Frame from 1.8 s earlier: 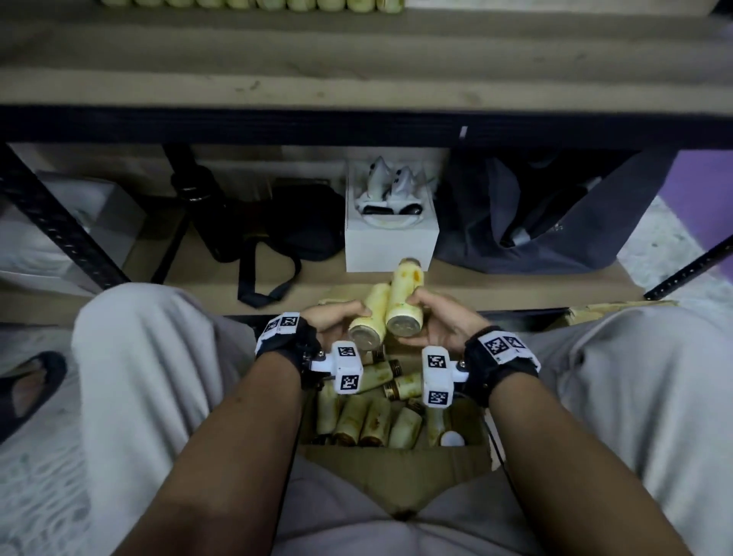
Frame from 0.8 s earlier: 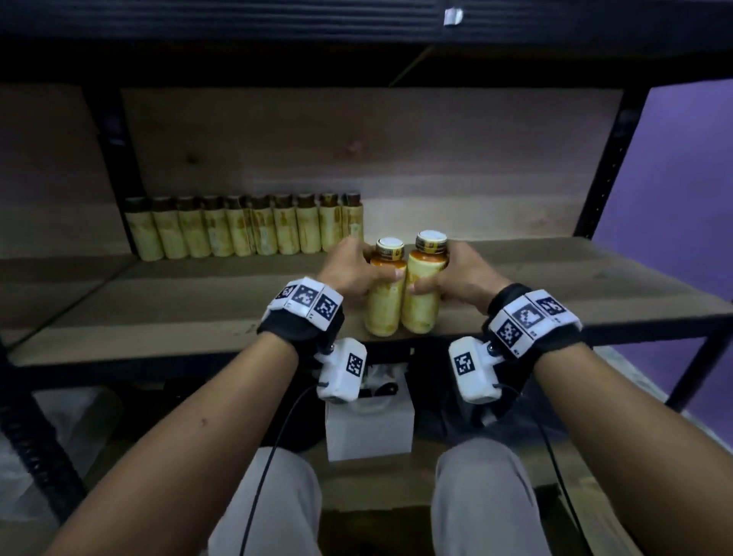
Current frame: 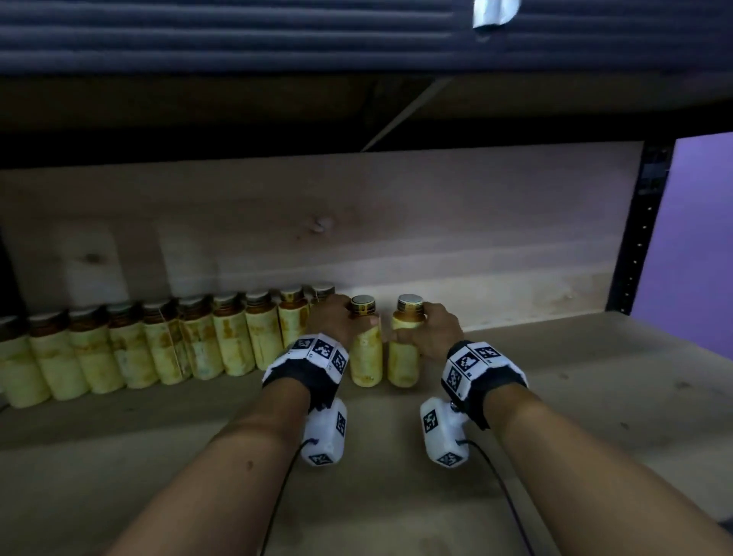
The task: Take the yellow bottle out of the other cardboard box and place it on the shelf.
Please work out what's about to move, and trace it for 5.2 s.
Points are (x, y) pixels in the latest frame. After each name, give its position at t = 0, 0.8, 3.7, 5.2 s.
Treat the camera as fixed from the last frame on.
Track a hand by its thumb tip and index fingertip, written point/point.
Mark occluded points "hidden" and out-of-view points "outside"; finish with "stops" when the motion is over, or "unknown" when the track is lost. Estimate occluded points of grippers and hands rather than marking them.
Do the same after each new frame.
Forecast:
yellow bottle: (365, 342) (357, 324) hidden (354, 312)
yellow bottle: (405, 340) (384, 318) hidden (382, 308)
yellow bottle: hidden hidden outside (474, 459)
yellow bottle: hidden hidden outside (530, 450)
left hand: (378, 318)/(359, 316) (365, 296)/(337, 270) outside (493, 410)/(453, 376)
right hand: (389, 335)/(400, 318) (373, 318)/(389, 316) outside (500, 422)/(505, 382)

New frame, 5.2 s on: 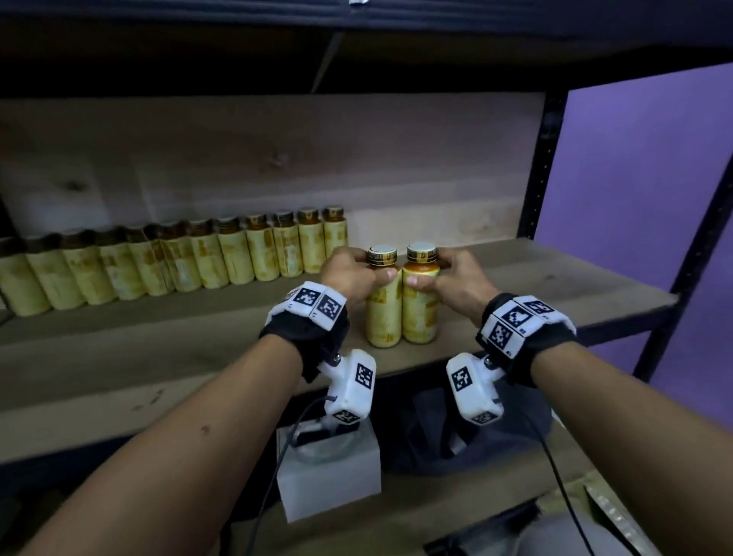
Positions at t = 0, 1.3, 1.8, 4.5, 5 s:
yellow bottle: (384, 297) (361, 234) stops
yellow bottle: (420, 293) (380, 229) stops
yellow bottle with brown stripe: hidden hidden hidden outside (341, 546)
yellow bottle: hidden hidden hidden outside (384, 550)
left hand: (398, 271)/(377, 258) (361, 232)/(352, 208) (334, 283)/(328, 270) outside (348, 515)/(336, 498)
right hand: (404, 280)/(412, 260) (384, 229)/(402, 210) (366, 285)/(363, 264) outside (364, 548)/(366, 526)

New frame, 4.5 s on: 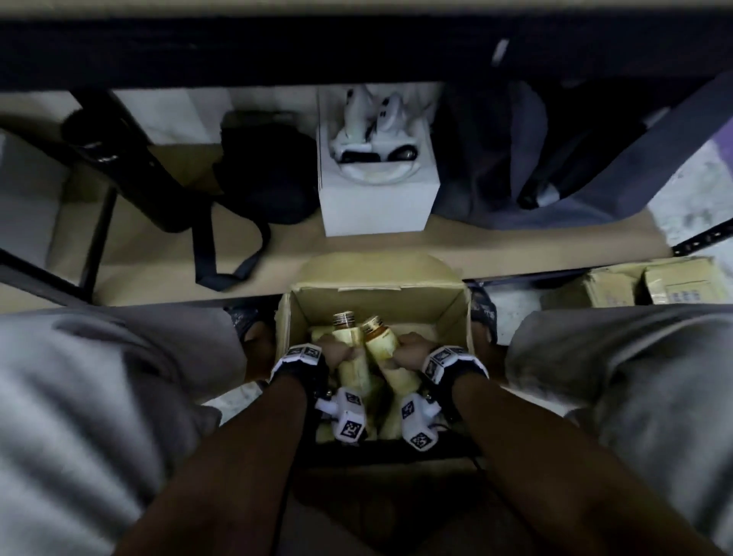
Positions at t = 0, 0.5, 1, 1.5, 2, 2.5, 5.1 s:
yellow bottle with brown stripe: (350, 353) (398, 253) outside outside outside outside hidden
yellow bottle: (389, 357) (456, 280) outside outside outside outside hidden
left hand: (351, 350)/(343, 348) (417, 233)/(399, 215) outside outside outside outside unknown
right hand: (385, 358)/(390, 351) (433, 267)/(434, 249) outside outside outside outside unknown

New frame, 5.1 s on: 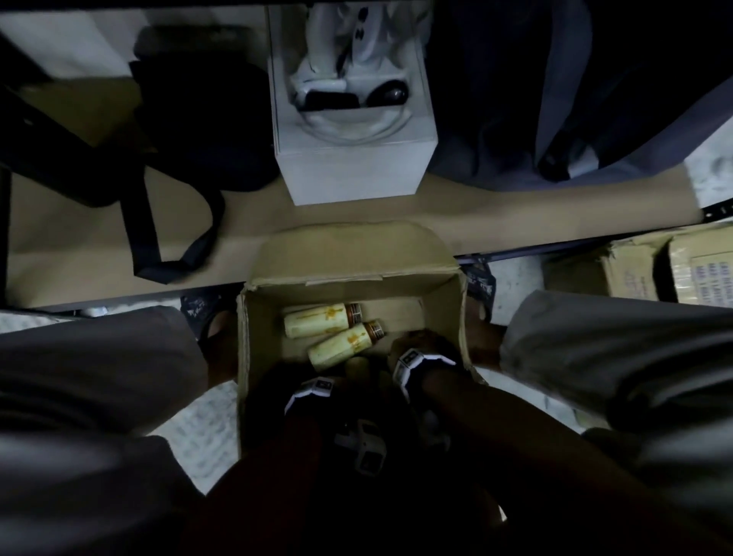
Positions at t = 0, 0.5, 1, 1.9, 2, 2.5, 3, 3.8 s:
yellow bottle: hidden hidden (326, 362) hidden hidden hidden outside hidden
yellow bottle: hidden (394, 345) (365, 318) hidden hidden hidden outside hidden

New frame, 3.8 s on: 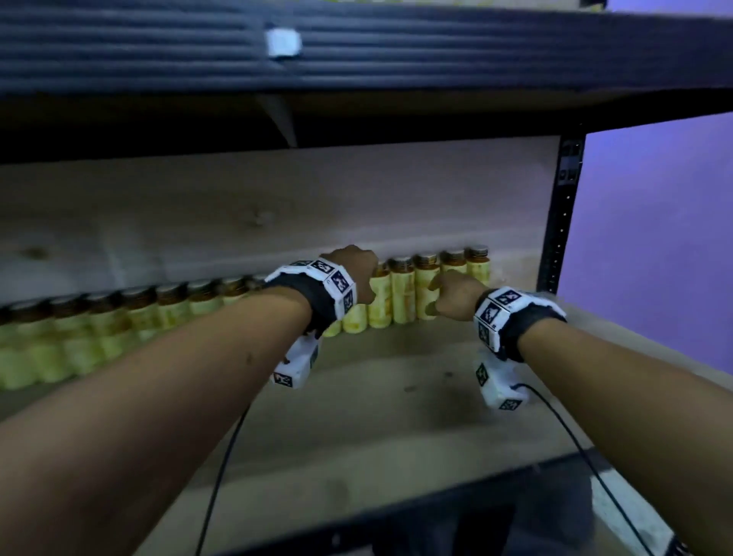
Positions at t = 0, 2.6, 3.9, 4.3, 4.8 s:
yellow bottle: hidden outside (384, 421) (503, 377) (537, 309)
yellow bottle: hidden outside (465, 436) (581, 378) (633, 322)
left hand: (365, 295)/(361, 282) outside (429, 397)/(393, 365) (533, 354)/(496, 330) (559, 296)/(528, 283)
right hand: (431, 307)/(434, 285) outside (423, 437)/(435, 379) (551, 371)/(572, 346) (617, 316)/(635, 292)

